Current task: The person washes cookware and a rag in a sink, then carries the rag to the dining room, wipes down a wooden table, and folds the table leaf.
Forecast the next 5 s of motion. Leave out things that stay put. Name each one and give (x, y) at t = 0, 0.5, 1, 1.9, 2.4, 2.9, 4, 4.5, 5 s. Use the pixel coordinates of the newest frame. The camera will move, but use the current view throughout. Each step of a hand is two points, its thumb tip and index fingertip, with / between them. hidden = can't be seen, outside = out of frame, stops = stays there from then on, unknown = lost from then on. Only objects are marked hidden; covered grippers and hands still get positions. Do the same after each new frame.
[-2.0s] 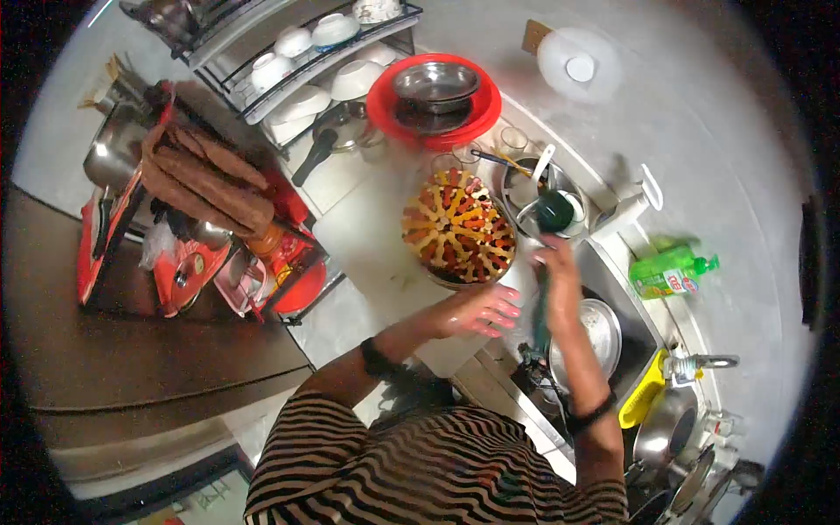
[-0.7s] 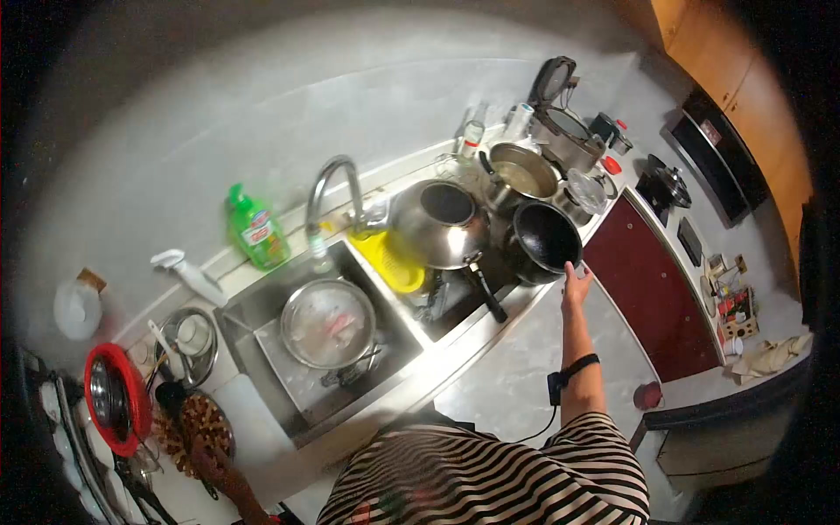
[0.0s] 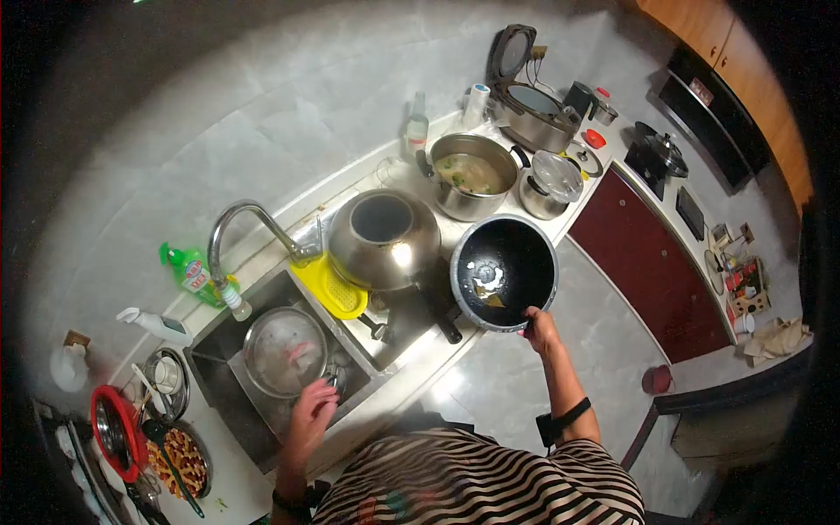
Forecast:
black rice cooker inner pot: (504, 273) (209, 383) (206, 354) (236, 332) (243, 337) (244, 339) (227, 321) (225, 315) (189, 299)
pink and white rag: (298, 353) hidden hidden (276, 371) (301, 333) (305, 341) hidden hidden (260, 323)
left hand: (332, 406)/(327, 384) (286, 416)/(298, 410) (245, 398)/(218, 386) (274, 379)/(245, 363) (282, 382)/(284, 388) (285, 381)/(287, 388) (264, 331)/(264, 320) (259, 329)/(264, 321) (258, 326)/(264, 319)
right hand: (525, 310)/(519, 306) (334, 389)/(337, 367) (305, 371)/(302, 355) (277, 365)/(280, 359) (299, 349)/(298, 342) (298, 358)/(293, 347) (298, 346)/(302, 336) (269, 337)/(269, 337) (269, 308)/(258, 312)

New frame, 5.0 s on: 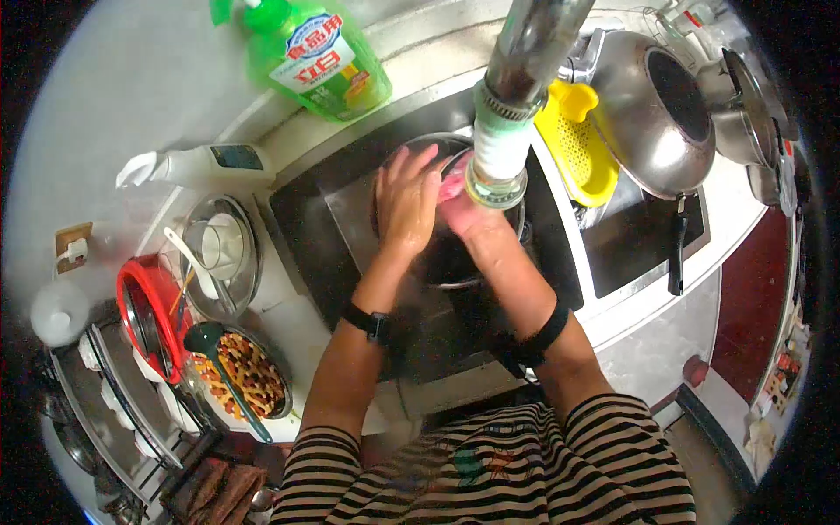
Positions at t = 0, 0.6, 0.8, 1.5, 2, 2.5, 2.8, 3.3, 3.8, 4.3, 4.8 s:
black rice cooker inner pot: (444, 213) (446, 212) (441, 210) (442, 207) (414, 234) (427, 226) (426, 229) (430, 243) (422, 256) (413, 234) (417, 231)
pink and white rag: (454, 180) (489, 164) (470, 191) (443, 268) (449, 188) (420, 236) (450, 211) (460, 174) (507, 230) (490, 248) (509, 225)
left hand: (434, 176)/(439, 161) (433, 170)/(435, 159) (431, 170)/(434, 159) (440, 190)/(441, 165) (444, 248)/(441, 210) (447, 257)/(453, 231) (436, 268)/(448, 230) (400, 315)/(404, 254) (381, 329)/(372, 285) (417, 312)/(416, 284) (479, 284)/(480, 256)
right hand: (473, 150)/(452, 154) (437, 199)/(434, 185) (430, 200)/(429, 187) (422, 248)/(415, 237) (466, 223)/(457, 205) (443, 264)/(437, 246) (438, 182)/(434, 161) (430, 188)/(424, 153) (485, 187)/(460, 196) (502, 240)/(494, 209) (487, 199)/(492, 166)

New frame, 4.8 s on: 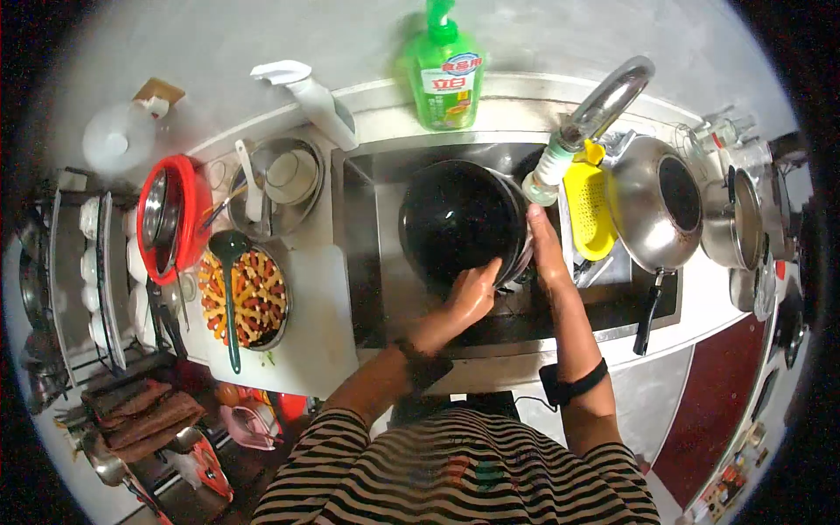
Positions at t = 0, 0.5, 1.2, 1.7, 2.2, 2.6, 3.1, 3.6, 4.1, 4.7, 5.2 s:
black rice cooker inner pot: (459, 226) (482, 233) (462, 204) (480, 224) (482, 230) (491, 229) (492, 229) (485, 229) (467, 216) (413, 217) (484, 306)
pink and white rag: (528, 243) hidden hidden hidden (462, 244) (486, 232) (478, 231) (528, 242) (484, 246) stops
left hand: (490, 283)/(497, 262) (433, 272)/(439, 243) (416, 242)/(388, 205) (435, 244)/(429, 197) (451, 268)/(428, 238) (465, 266)/(459, 254) (463, 252)/(457, 249) (449, 250)/(427, 227) (426, 264)/(407, 216) (345, 282)/(328, 250) (437, 313)/(467, 307)
right hand: (520, 217)/(528, 199) (525, 247)/(530, 217) (502, 236)/(501, 211) (487, 245)/(489, 233) (457, 250)/(453, 238) (467, 226)/(464, 216) (463, 252)/(459, 238) (511, 264)/(506, 247) (403, 272)/(404, 252) (448, 261)/(439, 237) (483, 396)/(481, 349)

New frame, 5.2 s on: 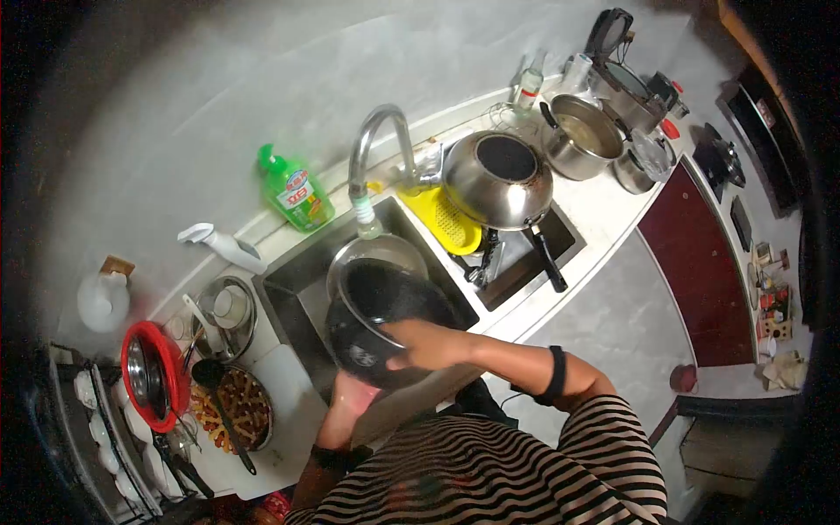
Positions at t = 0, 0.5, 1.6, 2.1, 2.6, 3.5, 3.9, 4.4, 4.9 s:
black rice cooker inner pot: (385, 323) (579, 247) (602, 213) (609, 215) stops
pink and white rag: (378, 290) (378, 290) (385, 274) (379, 292) (356, 295) (388, 295) (366, 302) (391, 317) (369, 290)
large stainless steel basin: (377, 260) (377, 260) (377, 260) (377, 260) (377, 260) (372, 282) (379, 284) (368, 283) (376, 284)
left hand: (353, 342)/(374, 331) (393, 309)/(391, 300) (388, 301)/(388, 289) (377, 296)/(374, 295) (354, 296)/(364, 288) (342, 306)/(327, 298) (345, 305)/(354, 303) (347, 300)/(345, 297) (363, 319)/(371, 321)
right hand: (393, 367)/(375, 339) (594, 288)/(594, 269) (582, 235)/(577, 209) (383, 286)/(379, 278) (339, 303)/(346, 298) (397, 300)/(392, 291) (360, 308)/(364, 305) (400, 323)/(393, 317) (371, 290)/(367, 288)

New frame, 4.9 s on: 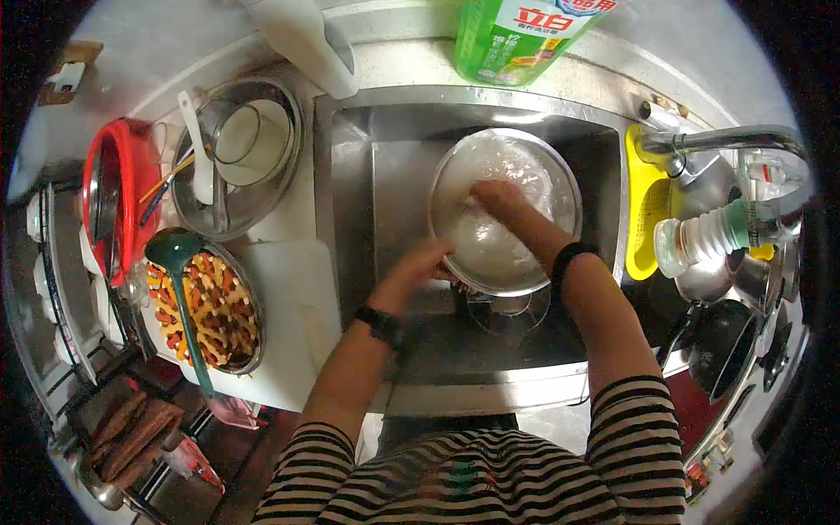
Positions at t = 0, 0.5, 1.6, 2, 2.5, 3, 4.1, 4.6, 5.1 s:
pink and white rag: (478, 198) (475, 279) hidden hidden (509, 276) stops
large stainless steel basin: (504, 211) (496, 227) (502, 222) (426, 187) (375, 164) (367, 163) (489, 246) (565, 392) (501, 334)
metal dish-gripper tongs: (466, 273) (466, 273) (466, 273) (466, 273) (451, 283) hidden (585, 464) (493, 505) (477, 508)
left hand: (456, 245)/(461, 249) (459, 260)/(460, 248) (351, 322)/(348, 255) (317, 295)/(273, 236) (321, 283)/(309, 261) (317, 282)/(305, 255) (408, 309)/(416, 294) (477, 420)/(468, 409) (446, 367)/(457, 355)
right hand: (481, 203)/(477, 194) (494, 288)/(487, 268) (501, 280)/(506, 242) (492, 287)/(480, 260) (441, 289)/(419, 275) (440, 253)/(428, 239) (579, 466)/(584, 453) (491, 504)/(494, 502) (477, 502)/(479, 501)

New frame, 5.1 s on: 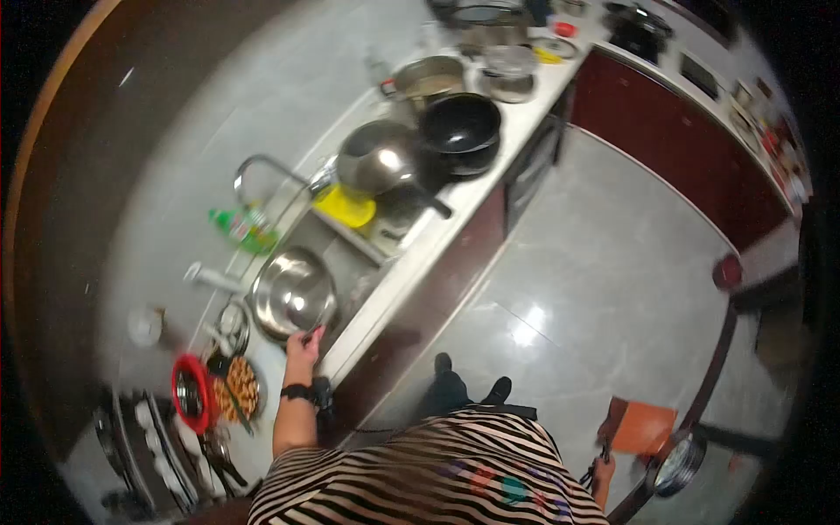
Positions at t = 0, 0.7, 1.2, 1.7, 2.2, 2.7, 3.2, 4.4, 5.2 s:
large stainless steel basin: (294, 294) (321, 273) (324, 270) hidden hidden hidden hidden hidden hidden
metal dish-gripper tongs: (602, 462) (628, 427) (601, 472) (586, 478) (664, 457) (669, 461) (703, 440) hidden (734, 481)
left hand: (305, 327)/(314, 324) (324, 306)/(327, 306) (333, 309)/(329, 306) (459, 252)/(453, 246) (577, 264)/(569, 264) (655, 216)/(651, 216) (719, 251)/(723, 252) (788, 334)/(785, 334) unknown
right hand: (596, 458)/(600, 455) (618, 434)/(623, 431) (590, 478)/(596, 478) (588, 471)/(592, 474) (666, 450)/(667, 452) (670, 453)/(667, 459) (703, 432)/(700, 439) unknown

